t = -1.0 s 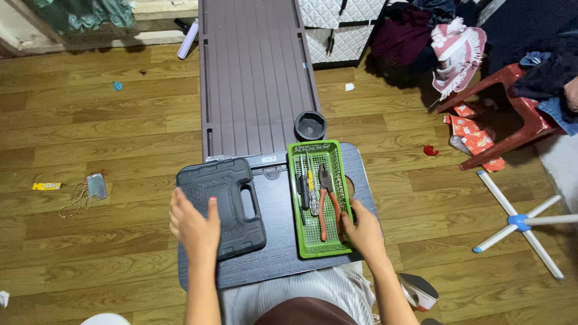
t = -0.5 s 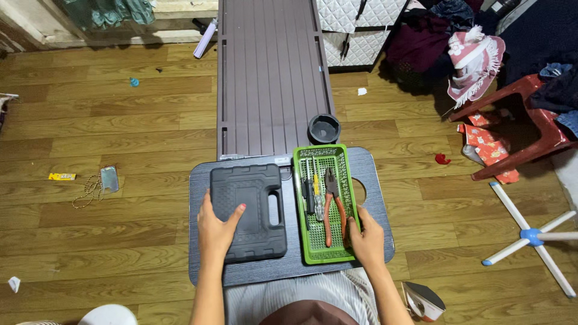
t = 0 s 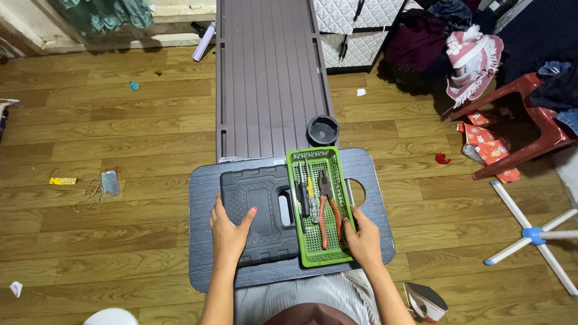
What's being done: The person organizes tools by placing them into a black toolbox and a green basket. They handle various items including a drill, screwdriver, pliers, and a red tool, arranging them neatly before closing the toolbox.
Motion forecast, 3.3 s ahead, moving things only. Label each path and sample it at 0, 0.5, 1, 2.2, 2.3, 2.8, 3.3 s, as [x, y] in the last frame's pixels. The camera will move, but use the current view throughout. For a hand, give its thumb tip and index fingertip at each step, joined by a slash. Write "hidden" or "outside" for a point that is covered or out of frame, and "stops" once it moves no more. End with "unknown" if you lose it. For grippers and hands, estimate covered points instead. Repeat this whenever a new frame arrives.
left hand: [256, 211]/[218, 195] [259, 206]/[222, 190] [207, 192]/[219, 173] [234, 195]/[225, 175] [235, 196]/[220, 176] [235, 186]/[203, 170] [291, 205]/[279, 177]
right hand: [346, 219]/[350, 205] [346, 215]/[349, 201] [369, 193]/[363, 173] [266, 253]/[262, 221] [273, 242]/[271, 208] [338, 184]/[355, 159] [290, 209]/[288, 185]

